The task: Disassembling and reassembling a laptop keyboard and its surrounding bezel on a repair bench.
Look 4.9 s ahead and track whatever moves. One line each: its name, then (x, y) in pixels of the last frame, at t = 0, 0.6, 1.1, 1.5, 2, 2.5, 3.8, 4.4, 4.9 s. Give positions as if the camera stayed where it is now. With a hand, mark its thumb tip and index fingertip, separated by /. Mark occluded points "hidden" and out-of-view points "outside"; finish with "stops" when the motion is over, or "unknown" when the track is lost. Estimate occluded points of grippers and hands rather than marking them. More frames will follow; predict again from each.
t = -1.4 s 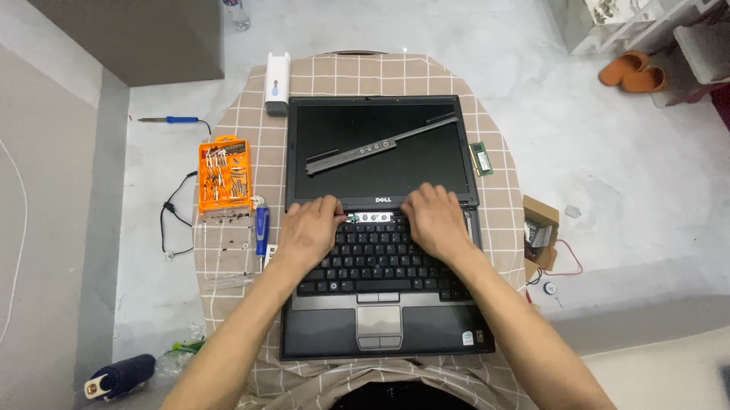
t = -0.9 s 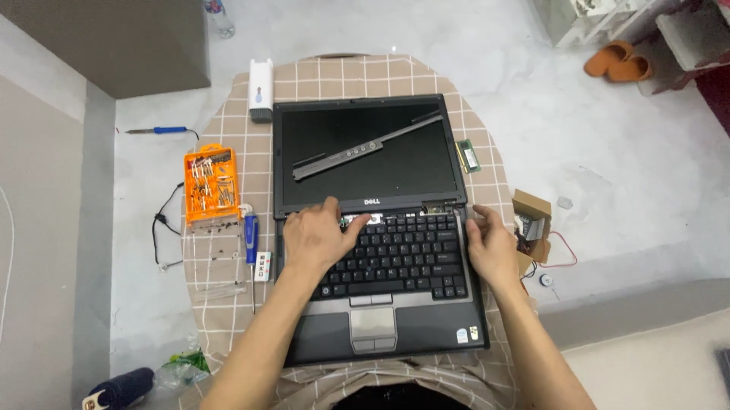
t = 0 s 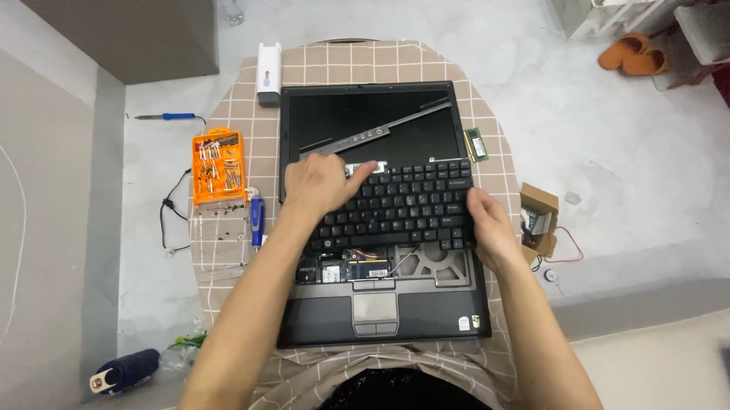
black laptop keyboard: (388, 207) (396, 301) (398, 301) (403, 261) (409, 265) (361, 122) stops
left hand: (369, 167)/(339, 184) (325, 284)/(327, 258) (305, 279)/(328, 263) (314, 286)/(332, 260) (325, 270)/(331, 267) (310, 159)/(296, 144) (297, 202)/(278, 191) stops
right hand: (472, 189)/(458, 190) (474, 304)/(476, 295) (484, 300)/(480, 294) (484, 265)/(488, 249) (487, 267)/(495, 252) (429, 126)/(439, 123) (457, 189)/(475, 181) (453, 191)/(458, 191) (461, 190)/(462, 189)

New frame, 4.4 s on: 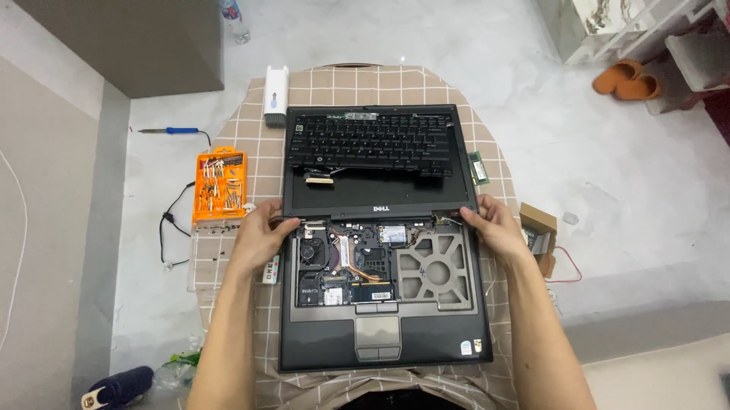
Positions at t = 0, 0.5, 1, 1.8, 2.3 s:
black laptop keyboard: (370, 143) (370, 143) (370, 143) (377, 134) (382, 132)
Dell laptop screen panel: (378, 166) (381, 166) (369, 169) (359, 164) (371, 156)
left hand: (296, 223)/(290, 206) (299, 221)/(287, 202) (291, 221)/(284, 208) (292, 204)/(286, 199) (301, 208)/(291, 188)
right hand: (459, 210)/(464, 209) (467, 208)/(468, 207) (332, 270)/(331, 244) (457, 208)/(476, 194) (458, 199)/(472, 192)

